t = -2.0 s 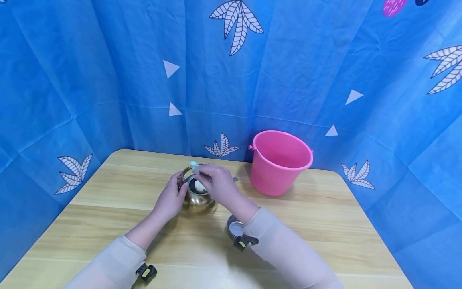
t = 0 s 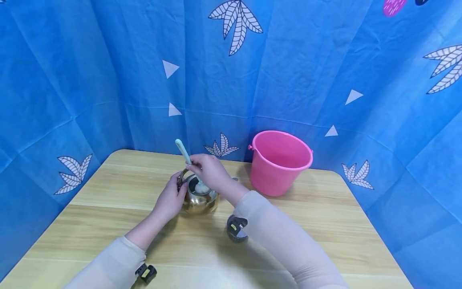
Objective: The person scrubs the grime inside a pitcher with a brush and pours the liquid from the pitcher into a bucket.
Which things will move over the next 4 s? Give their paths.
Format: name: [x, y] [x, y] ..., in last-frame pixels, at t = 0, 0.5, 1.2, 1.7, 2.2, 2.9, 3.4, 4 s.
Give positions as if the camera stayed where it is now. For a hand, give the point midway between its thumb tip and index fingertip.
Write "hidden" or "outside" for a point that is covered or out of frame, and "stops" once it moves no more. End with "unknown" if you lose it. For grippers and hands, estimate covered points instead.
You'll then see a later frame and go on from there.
sponge brush with mint-green handle: [192, 168] [195, 165] [198, 164] [200, 164] [204, 164] [207, 165] stops
right hand: [183, 168] [186, 165] [189, 162] [193, 160] [196, 160] [201, 161] stops

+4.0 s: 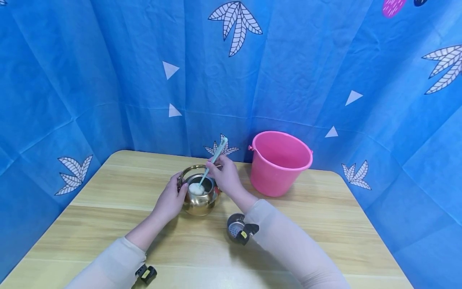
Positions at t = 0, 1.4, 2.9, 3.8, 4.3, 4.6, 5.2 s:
sponge brush with mint-green handle: [209, 167] [211, 170] [207, 172] [202, 175] [198, 175] [196, 174] [193, 174]
right hand: [204, 163] [206, 165] [199, 172] [194, 173] [189, 175] [188, 175] [185, 175]

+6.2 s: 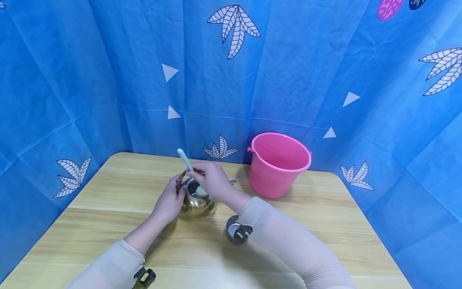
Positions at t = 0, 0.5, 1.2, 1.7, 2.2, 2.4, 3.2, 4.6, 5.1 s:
sponge brush with mint-green handle: [192, 172] [195, 168] [201, 165] [204, 166] [205, 166] [205, 166] [207, 167] [210, 171] [210, 172]
right hand: [183, 173] [184, 169] [191, 164] [195, 162] [197, 161] [197, 161] [200, 162] [204, 165] [204, 166]

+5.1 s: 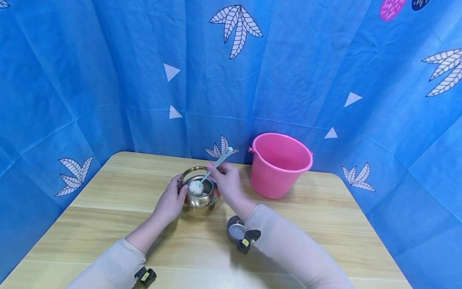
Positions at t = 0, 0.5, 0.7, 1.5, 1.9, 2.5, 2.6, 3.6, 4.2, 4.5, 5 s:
sponge brush with mint-green handle: [211, 172] [210, 172] [210, 172] [208, 173] [206, 175] [201, 178] [200, 179] [195, 179] [192, 178] [190, 177] [190, 174]
right hand: [205, 165] [204, 166] [203, 167] [200, 170] [197, 173] [193, 176] [192, 177] [186, 177] [184, 178] [183, 178] [183, 175]

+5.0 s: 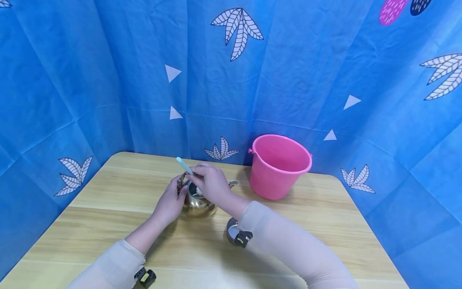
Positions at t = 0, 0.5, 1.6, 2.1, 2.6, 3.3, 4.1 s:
sponge brush with mint-green handle: [190, 174] [190, 172] [195, 169] [199, 167] [203, 167] [204, 167] [207, 167]
right hand: [183, 175] [182, 173] [184, 168] [188, 166] [193, 163] [195, 162] [199, 162]

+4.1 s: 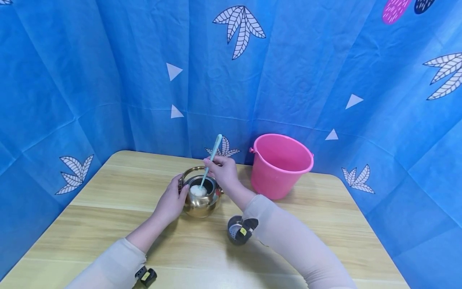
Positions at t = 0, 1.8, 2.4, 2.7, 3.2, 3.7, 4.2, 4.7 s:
sponge brush with mint-green handle: [208, 166] [213, 168] [214, 168] [216, 167] [219, 166] [224, 165] [228, 164] [233, 163]
right hand: [200, 161] [208, 161] [210, 161] [212, 160] [216, 158] [222, 154] [228, 152] [234, 152]

